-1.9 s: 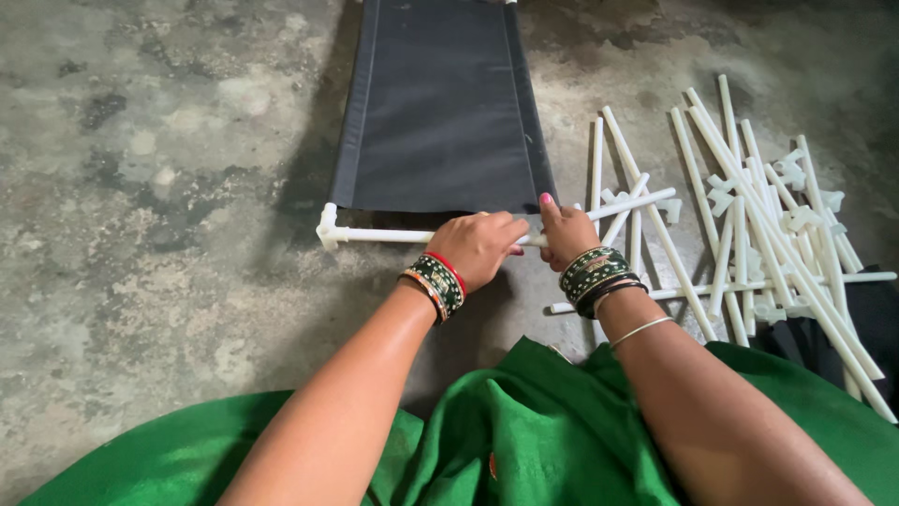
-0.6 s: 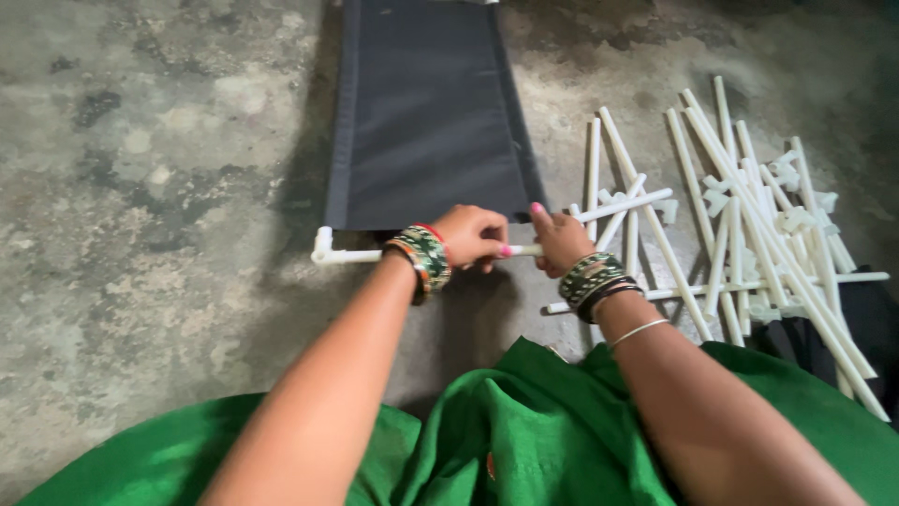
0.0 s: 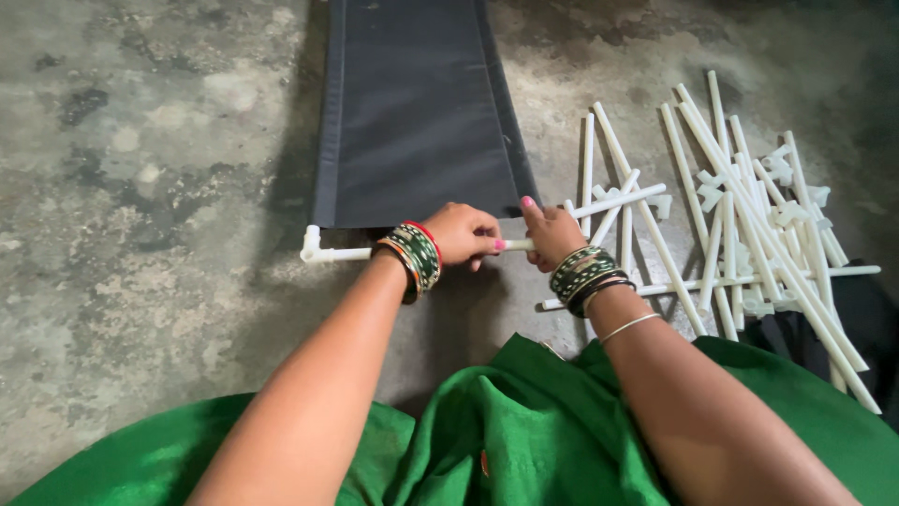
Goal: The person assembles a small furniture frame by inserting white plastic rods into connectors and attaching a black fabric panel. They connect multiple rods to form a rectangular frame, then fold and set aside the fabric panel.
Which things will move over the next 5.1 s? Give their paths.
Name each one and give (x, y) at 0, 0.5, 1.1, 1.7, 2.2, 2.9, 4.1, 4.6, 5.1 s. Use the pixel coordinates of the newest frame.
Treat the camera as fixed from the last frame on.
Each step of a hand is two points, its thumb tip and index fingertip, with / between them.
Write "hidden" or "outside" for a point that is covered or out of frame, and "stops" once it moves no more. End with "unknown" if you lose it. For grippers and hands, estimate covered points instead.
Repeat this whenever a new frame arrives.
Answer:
white plastic rod: (428, 250) (430, 248) (437, 251) (438, 252) (439, 253) (429, 256) (433, 256) (437, 256) (445, 260)
left hand: (507, 246)/(496, 254) (510, 238)/(507, 234) (517, 244)/(514, 241) (515, 241)/(516, 241) (522, 246)/(515, 246) (510, 241)/(505, 245) (515, 243)/(507, 247) (515, 247)/(511, 256) (518, 247)/(510, 246)

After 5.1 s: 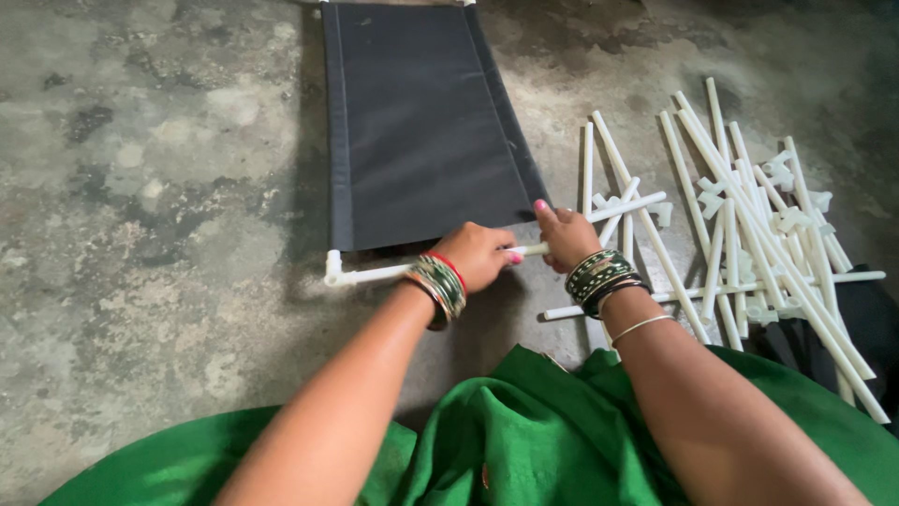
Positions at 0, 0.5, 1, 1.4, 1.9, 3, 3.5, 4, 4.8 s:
black fabric panel on white plastic frame: (420, 119) (408, 118) (407, 115) (392, 118) (400, 116) (412, 120) (395, 125) (396, 127) (418, 109)
white plastic rod: (445, 264) (447, 264) (442, 258) (428, 272) (439, 272) (451, 266) (450, 271) (452, 274) (456, 266)
left hand: (518, 251)/(511, 250) (521, 255)/(513, 249) (519, 254)/(526, 244) (514, 249)/(511, 265) (521, 255)/(515, 261) (529, 255)/(519, 251) (529, 254)/(530, 242) (528, 247)/(522, 230) (530, 253)/(523, 252)
right hand: (538, 202)/(540, 233) (538, 197)/(541, 231) (534, 193)/(534, 226) (519, 201)/(529, 229) (527, 200)/(532, 234) (542, 195)/(546, 227) stops

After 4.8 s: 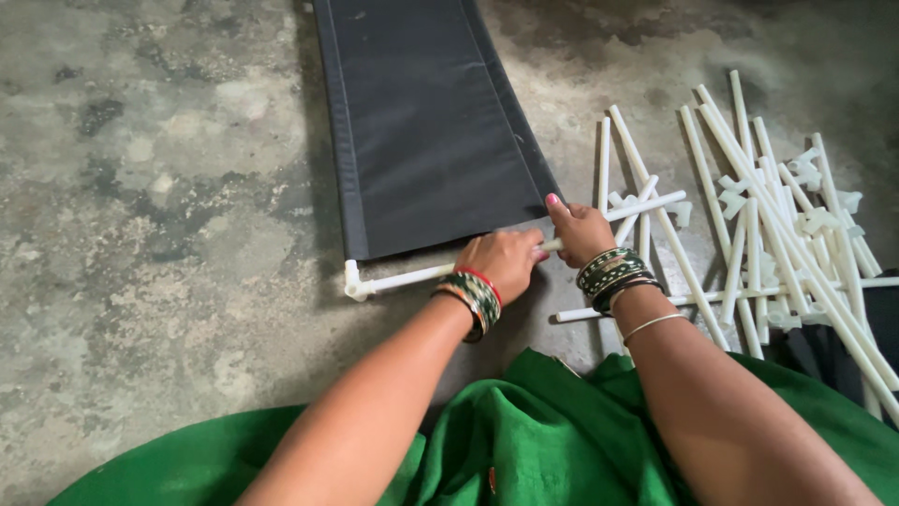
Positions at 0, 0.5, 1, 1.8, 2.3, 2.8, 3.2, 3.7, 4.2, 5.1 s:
black fabric panel on white plastic frame: (424, 110) (418, 113) (413, 110) (420, 119) (415, 119) (431, 114) (419, 121) (424, 121) (424, 122) (443, 116)
left hand: (537, 255)/(529, 254) (536, 258)/(527, 258) (541, 253)/(534, 249) (563, 250)/(549, 265) (546, 250)/(552, 234) (556, 247)/(544, 264) (550, 251)/(545, 248) (552, 245)/(541, 252) (560, 247)/(553, 272) (547, 261)/(540, 252)

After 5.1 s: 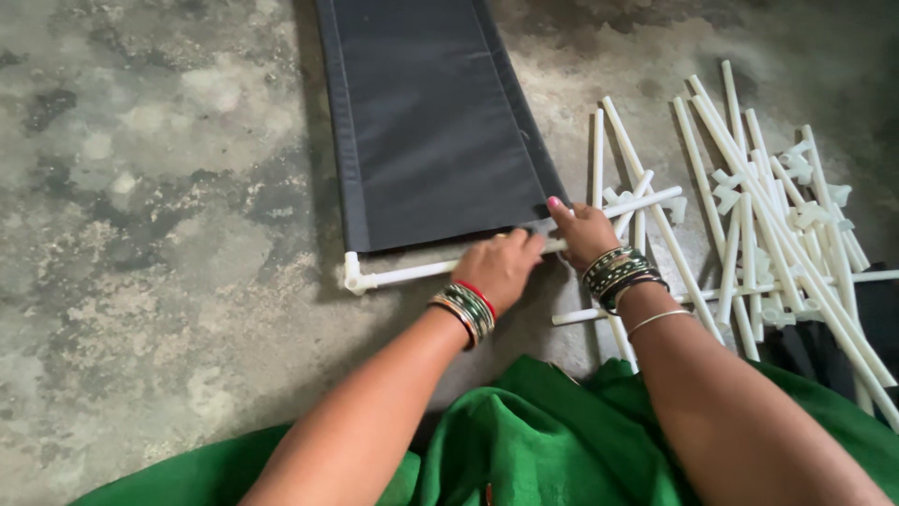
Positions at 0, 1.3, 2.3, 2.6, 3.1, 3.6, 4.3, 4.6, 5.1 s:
black fabric panel on white plastic frame: (433, 107) (433, 102) (433, 103) (433, 100) (436, 104) (402, 117) (419, 108) (423, 110) (436, 102)
left hand: (542, 260)/(535, 250) (543, 237)/(531, 244) (544, 246)/(550, 229) (553, 237)/(533, 256) (560, 230)/(544, 240) (554, 240)/(532, 263) (558, 244)/(541, 254) (550, 239)/(536, 247) (552, 242)/(545, 255)

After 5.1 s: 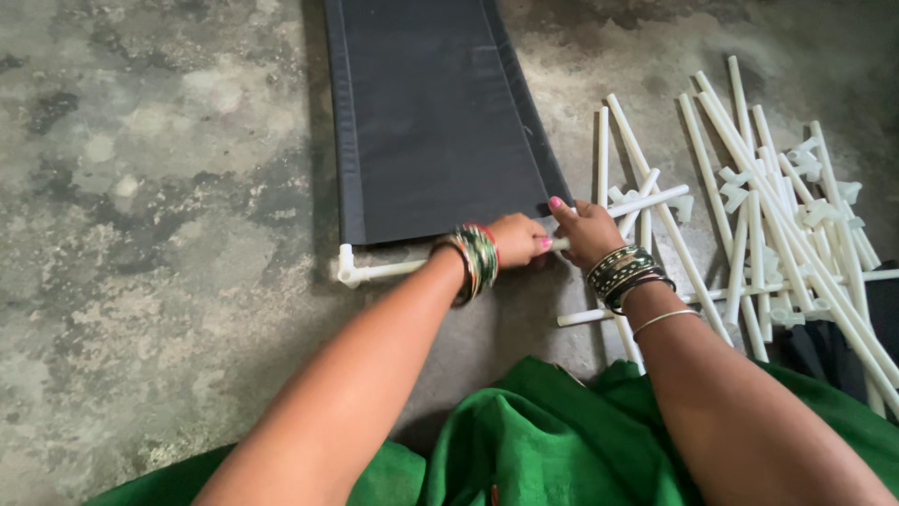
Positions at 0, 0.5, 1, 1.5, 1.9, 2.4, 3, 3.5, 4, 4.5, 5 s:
black fabric panel on white plastic frame: (435, 103) (438, 102) (440, 102) (439, 108) (447, 104) (460, 99) (465, 109) (447, 105) (439, 109) (435, 101) (437, 102)
white plastic rod: (462, 260) (464, 253) (469, 248) (469, 257) (474, 263) (499, 241) (507, 270) (470, 285) (434, 276) (416, 271) (430, 266)
left hand: (552, 243)/(544, 256) (547, 246)/(540, 243) (550, 248)/(551, 233) (564, 237)/(554, 242) (587, 258)/(569, 266) (558, 230)/(553, 219) (367, 256)/(344, 221) (376, 245)/(372, 220) (380, 243)/(379, 233) (378, 225)/(382, 221) (376, 230)/(375, 226)
right hand: (553, 200)/(554, 223) (555, 197)/(551, 217) (553, 195)/(551, 218) (555, 196)/(559, 220) (558, 200)/(564, 220) (556, 222)/(568, 220) (564, 226)/(545, 206) (407, 251)/(419, 231) (416, 253)/(428, 239) (407, 230)/(427, 221) (422, 231)/(434, 214)

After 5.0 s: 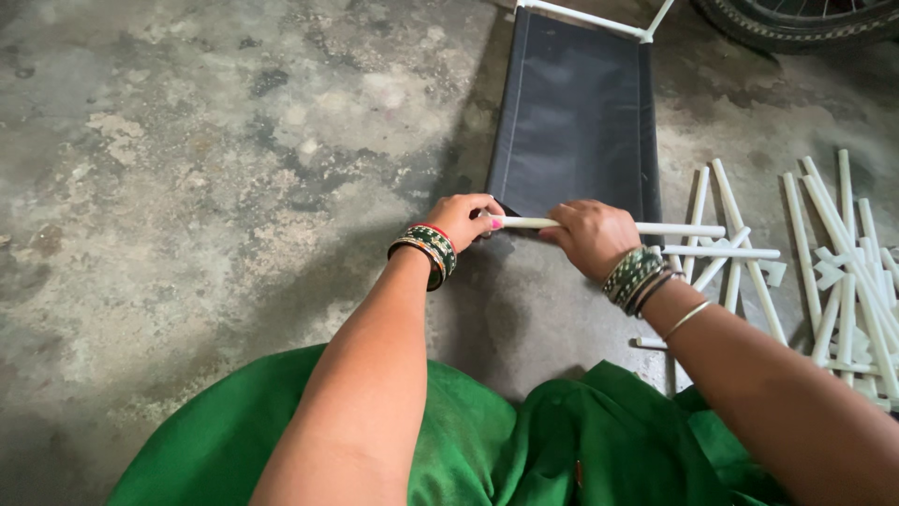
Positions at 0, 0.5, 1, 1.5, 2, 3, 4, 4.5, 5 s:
black fabric panel on white plastic frame: (579, 124) (576, 127) (579, 128) (580, 128) (569, 115) (524, 96) (486, 118) (484, 126) (466, 147)
white plastic rod: (608, 226) (696, 270) (743, 329) (743, 329) (743, 329) (743, 329) hidden hidden hidden
left hand: (497, 222)/(496, 219) (492, 238)/(497, 226) (491, 234)/(491, 225) (497, 222)/(495, 218) (541, 202)/(521, 178) (527, 205)/(509, 205) (336, 179)/(335, 158) (435, 177)/(437, 150) (448, 207)/(453, 203)
right hand: (541, 229)/(553, 218) (620, 243)/(638, 232) (691, 270)/(738, 259) (636, 255)/(638, 256) (621, 239)/(606, 238) (596, 185)/(577, 181) (680, 205)/(668, 202) (641, 196)/(639, 192) (654, 197)/(656, 189)

